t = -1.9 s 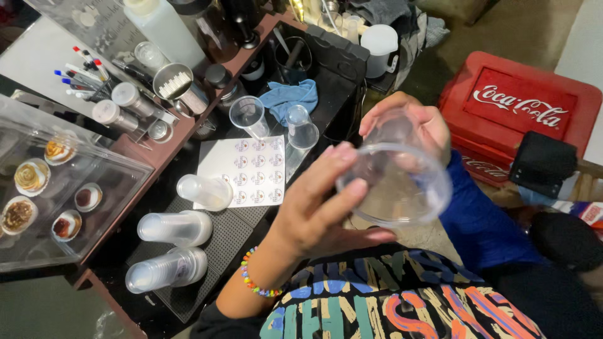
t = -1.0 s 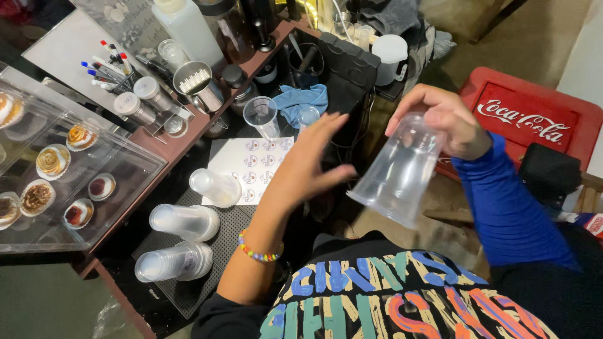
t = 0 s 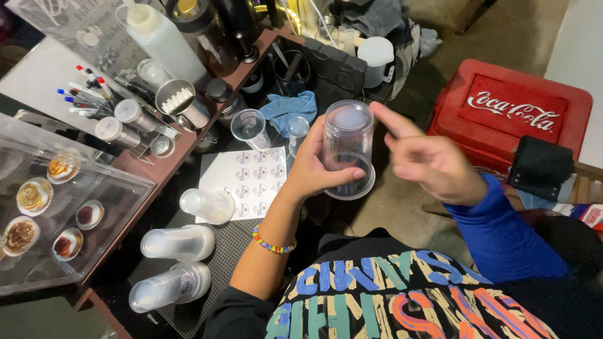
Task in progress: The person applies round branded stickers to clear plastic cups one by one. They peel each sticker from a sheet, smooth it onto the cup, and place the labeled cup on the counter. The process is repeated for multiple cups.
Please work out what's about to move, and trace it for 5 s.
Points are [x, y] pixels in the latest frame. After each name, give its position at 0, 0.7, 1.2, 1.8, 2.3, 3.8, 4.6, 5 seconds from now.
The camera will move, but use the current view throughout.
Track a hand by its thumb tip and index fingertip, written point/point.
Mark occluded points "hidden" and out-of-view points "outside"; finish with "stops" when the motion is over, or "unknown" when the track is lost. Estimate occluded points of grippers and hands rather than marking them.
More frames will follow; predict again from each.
sheet of round stickers: [243, 184] [243, 184] [251, 168] [240, 179] [242, 187] [273, 182] stops
clear plastic cup: [349, 148] [364, 142] [348, 92] [342, 85] stops
clear plastic cup: [349, 152] [363, 144] [347, 94] [341, 86] stops
stack of plastic cups: [207, 204] [207, 204] [207, 204] [205, 208] [198, 202] [214, 181] stops
stack of plastic cups: [178, 243] [178, 243] [178, 243] [178, 243] [178, 243] [178, 252] [159, 267] hidden
stack of labeled plastic cups: [171, 286] [171, 286] [171, 286] [171, 286] [171, 286] [168, 310] [175, 310] outside
left hand: [360, 173]/[345, 113] [370, 166]/[354, 113] [304, 178]/[297, 183] [213, 212]/[176, 205] [199, 201]/[159, 188] [209, 290]/[185, 300] [215, 289]/[170, 313] outside
right hand: [399, 170]/[410, 176] [372, 156]/[377, 105] [345, 93]/[350, 64] [294, 208]/[261, 205] [282, 210]/[280, 210] [195, 266]/[161, 250] [153, 307]/[109, 295] outside

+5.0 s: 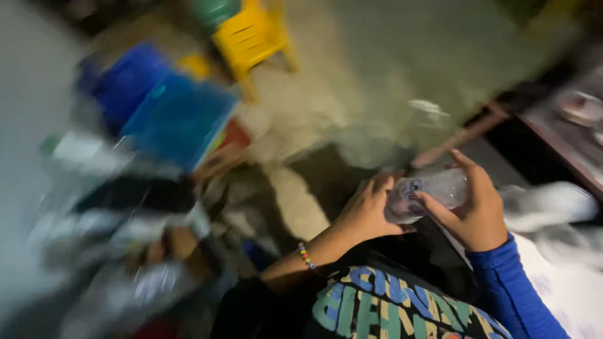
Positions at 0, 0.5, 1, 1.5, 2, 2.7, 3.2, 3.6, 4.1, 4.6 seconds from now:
sheet of round stickers: [556, 287] [556, 287] [556, 287] [556, 287] [552, 295] [555, 302] [563, 322] outside [597, 337] outside
stack of labeled plastic cups: [429, 194] [131, 309] [52, 337] hidden hidden hidden hidden hidden hidden hidden
left hand: [405, 229]/[394, 174] [158, 308]/[149, 305] [76, 327]/outside [215, 244]/[169, 211] [457, 289]/[445, 277] [502, 268]/[507, 269] [529, 260]/[526, 275] [526, 241]/[523, 264] [523, 253]/[522, 272] [546, 265]/[542, 276]
right hand: [418, 196]/[453, 150] [271, 285]/[253, 244] [236, 309]/[210, 265] [319, 263]/[318, 213] [482, 328]/[520, 299] [574, 324]/[593, 310] [594, 319]/outside outside [553, 326]/outside [570, 332]/outside

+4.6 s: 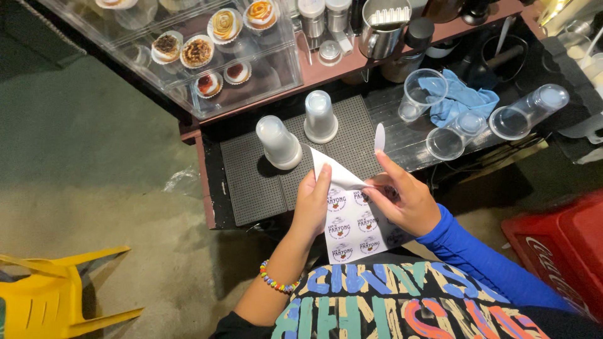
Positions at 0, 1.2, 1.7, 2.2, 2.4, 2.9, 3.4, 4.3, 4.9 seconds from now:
sheet of round stickers: [352, 209] [376, 154] [377, 163] stops
clear plastic cup: [421, 94] [421, 94] [421, 94] [389, 117] [410, 123] [424, 134] [432, 133] [246, 197] [253, 187]
clear plastic cup: [456, 136] [456, 136] [456, 136] [456, 136] hidden hidden hidden [425, 128] [352, 139]
round branded sticker: hidden hidden hidden [457, 126] [451, 144] [453, 147] [435, 148] hidden hidden
round branded sticker: [380, 137] [397, 124] [448, 44] [544, 38] [586, 24] outside outside [495, 67] [458, 100]
left hand: [325, 168]/[337, 172] [352, 148]/[341, 128] [393, 147]/[372, 112] [383, 116]/[387, 94] [402, 135]/[404, 96] [415, 149]/[414, 103] [427, 160]/[417, 103] [248, 205]/[233, 191] [367, 176]/[344, 126]
right hand: [367, 193]/[379, 149] [385, 174]/[394, 131] [427, 104]/[453, 55] [483, 123]/[541, 43] [473, 140]/[574, 42] [472, 144]/outside [453, 144]/outside [428, 134]/[488, 73] [385, 183]/[451, 108]

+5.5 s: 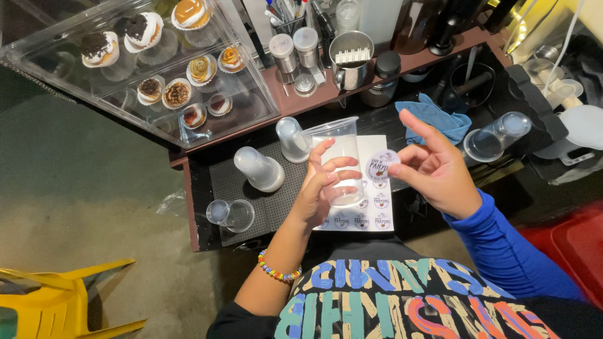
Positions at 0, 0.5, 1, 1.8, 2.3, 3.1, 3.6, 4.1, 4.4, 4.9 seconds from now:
sheet of round stickers: [356, 185] [356, 185] [356, 185] [356, 185] [348, 180] [381, 174] [392, 168] [381, 176] [397, 164] [413, 164]
clear plastic cup: [337, 163] [345, 166] [334, 173] [230, 213] stops
round branded sticker: [383, 166] [365, 179] [341, 183] hidden hidden hidden hidden hidden hidden hidden
round branded sticker: hidden hidden hidden hidden hidden hidden hidden [369, 122] [373, 131] [381, 158]
left hand: [333, 175]/[332, 140] [342, 179]/[337, 139] [335, 188]/[331, 145] [255, 247]/[285, 239] [326, 223]/[331, 226] [350, 187]/[356, 174] [335, 158]/[345, 163] [352, 191]/[354, 182] [350, 183]/[354, 177] [353, 167]/[357, 172]
right hand: [396, 171]/[403, 121] [379, 181]/[381, 115] [359, 183]/[381, 113] [227, 227]/[204, 189] [338, 192]/[335, 171] [361, 176]/[360, 166] [359, 199]/[356, 193] [360, 186]/[369, 133] [361, 178]/[373, 134] [373, 185]/[374, 164]

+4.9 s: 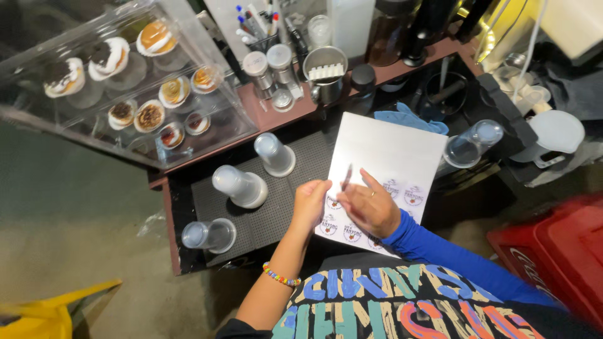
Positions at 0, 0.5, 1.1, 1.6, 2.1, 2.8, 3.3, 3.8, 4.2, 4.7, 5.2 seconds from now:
sheet of round stickers: [382, 179] [333, 164] stops
clear plastic cup: [473, 143] [461, 151] [328, 168] [336, 176] [341, 183] [340, 179] [345, 190] [345, 254] [341, 274] [336, 281] [271, 208]
clear plastic cup: [471, 144] [459, 152] [328, 165] [337, 174] [342, 180] [342, 175] [348, 186] [353, 253] [350, 275] [353, 284] [428, 192]
round branded sticker: hidden hidden [414, 162] [363, 186] [349, 193] [346, 189] [344, 204] hidden hidden hidden hidden
round branded sticker: [348, 176] [478, 95] [519, 94] [462, 72] [426, 63] [436, 68] [464, 83] [376, 153] [357, 195] [354, 198] [561, 53]
left hand: [328, 182]/[332, 188] [311, 187]/[292, 176] [313, 161]/[332, 150] [321, 181]/[332, 149] [327, 188]/[335, 151] [335, 188]/[331, 148] [326, 191]/[340, 156] [334, 281]/[359, 227] [323, 295]/[357, 252] [321, 291]/[363, 256] [282, 215]/[287, 173]
right hand: [343, 202]/[339, 184] [463, 153]/[474, 97] [429, 169]/[514, 105] [383, 180]/[453, 88] [365, 183]/[417, 80] [359, 180]/[417, 93] [376, 162]/[442, 97] [370, 232]/[373, 167] [373, 266]/[360, 208] [385, 271]/[362, 201] [466, 195]/[544, 83]

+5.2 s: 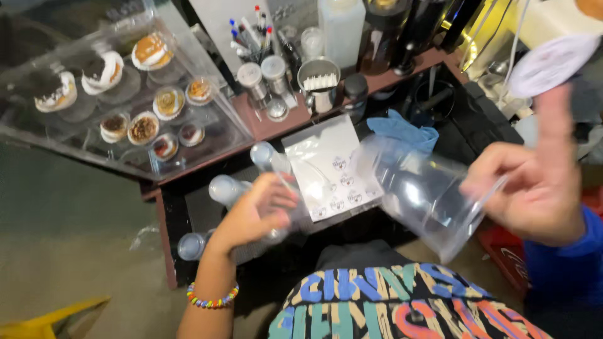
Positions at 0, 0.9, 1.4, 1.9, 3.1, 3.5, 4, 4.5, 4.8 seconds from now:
sheet of round stickers: [332, 169] [332, 169] [332, 169] [332, 169] [332, 169] [332, 169] [326, 165] [361, 183] [355, 180]
clear plastic cup: [278, 212] [227, 238] [207, 248] [207, 248] [207, 248] [207, 248] hidden hidden hidden
clear plastic cup: [429, 196] [314, 206] [289, 175] [345, 172] [277, 204] [208, 227] [208, 240] stops
round branded sticker: [554, 64] [329, 122] [376, 147] [382, 179] [271, 207] hidden hidden hidden hidden
left hand: [288, 219]/[292, 177] [246, 228]/[219, 208] [278, 180]/[290, 161] [336, 171]/[342, 145] [256, 203]/[290, 193] [242, 262]/[279, 262] [304, 239]/[310, 244] [340, 213]/[333, 192] [339, 220]/[330, 203]
right hand: [469, 196]/[539, 92] [327, 186]/[333, 125] [392, 157]/[386, 141] [395, 183]/[405, 113] [307, 233]/[267, 196] [221, 249]/[210, 209] [328, 198]/[337, 176] [370, 179]/[381, 163] [395, 186]/[396, 167]

